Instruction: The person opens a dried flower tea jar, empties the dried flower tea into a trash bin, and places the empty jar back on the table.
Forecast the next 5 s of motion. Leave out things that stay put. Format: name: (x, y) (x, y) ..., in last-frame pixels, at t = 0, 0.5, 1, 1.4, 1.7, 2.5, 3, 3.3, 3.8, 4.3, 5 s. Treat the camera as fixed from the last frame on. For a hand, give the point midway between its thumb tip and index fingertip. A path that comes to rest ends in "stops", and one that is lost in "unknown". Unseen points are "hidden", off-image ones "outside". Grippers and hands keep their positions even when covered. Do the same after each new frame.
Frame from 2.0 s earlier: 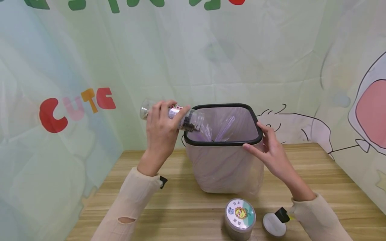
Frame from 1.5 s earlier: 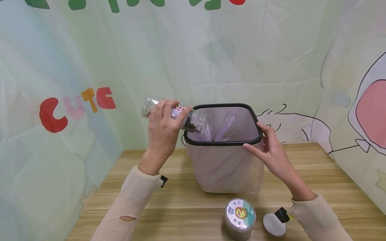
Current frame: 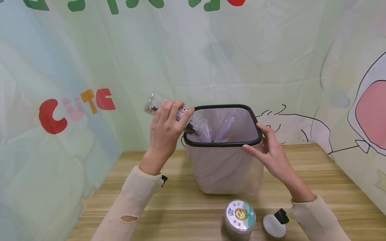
tall clear plastic jar: (176, 115) (177, 115) (179, 116) (180, 115) (182, 115) (184, 115) (184, 113) (186, 115) (182, 116) (177, 119) (176, 120)

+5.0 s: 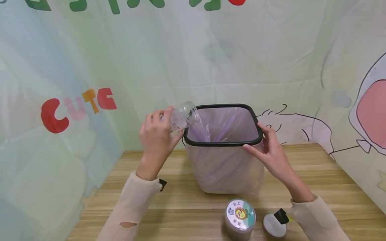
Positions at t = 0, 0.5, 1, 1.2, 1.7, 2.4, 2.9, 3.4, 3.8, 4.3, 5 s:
tall clear plastic jar: (176, 119) (171, 124) (169, 131) (168, 136) (170, 150) (173, 166) (176, 179) (179, 190) (180, 196) (181, 201) (182, 204)
left hand: (171, 119) (165, 126) (164, 133) (165, 137) (167, 149) (172, 163) (175, 176) (179, 186) (179, 191) (180, 195) (180, 198)
right hand: (244, 135) (244, 135) (249, 136) (253, 138) (256, 149) (255, 165) (248, 181) (244, 194) (243, 198) stops

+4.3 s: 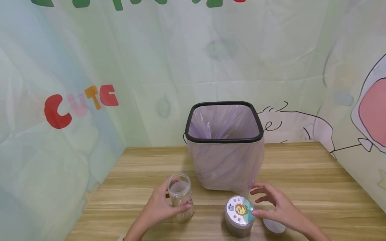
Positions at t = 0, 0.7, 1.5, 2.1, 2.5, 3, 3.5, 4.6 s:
left hand: (181, 190) (181, 194) (175, 200) (169, 218) (179, 226) (195, 227) (210, 215) (228, 214)
right hand: (243, 195) (243, 196) (243, 196) (242, 196) (242, 196) (241, 197) (241, 198) (236, 201)

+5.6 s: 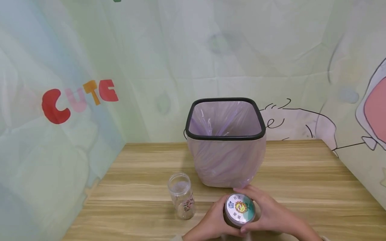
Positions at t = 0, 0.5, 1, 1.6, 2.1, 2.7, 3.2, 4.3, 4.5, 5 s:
wide clear jar of dried flower tea: (239, 220) (239, 220) (239, 219) (237, 216) (235, 212) (234, 212) (233, 211) stops
round lid with cartoon sticker: (241, 208) (241, 208) (242, 207) (240, 204) (239, 202) stops
right hand: (229, 207) (227, 208) (228, 208) (228, 205) (227, 204) (226, 204) (226, 204) (220, 199) (220, 200) (220, 203)

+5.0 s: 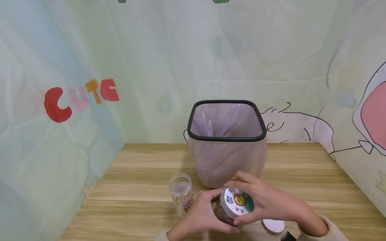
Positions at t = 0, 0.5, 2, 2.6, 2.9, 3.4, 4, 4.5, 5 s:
right hand: (221, 203) (225, 211) (221, 208) (222, 205) (225, 208) (220, 200) (223, 205) (222, 206) (222, 202)

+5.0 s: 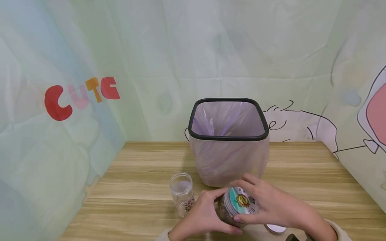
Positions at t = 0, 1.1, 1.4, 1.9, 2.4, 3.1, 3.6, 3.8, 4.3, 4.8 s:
wide clear jar of dried flower tea: (232, 210) (230, 209) (229, 209) (229, 213) (226, 220) (225, 220) (226, 217) (226, 215) (227, 212) (223, 206)
round lid with cartoon sticker: (242, 201) (249, 197) (253, 196) (257, 199) (256, 204) (249, 219) (250, 226) stops
left hand: (232, 210) (229, 208) (227, 207) (223, 212) (221, 219) (220, 216) (220, 215) (221, 215) (222, 212) (219, 206)
right hand: (223, 202) (232, 196) (236, 195) (241, 197) (240, 203) (233, 219) (231, 222) (230, 225) (230, 221) (235, 210)

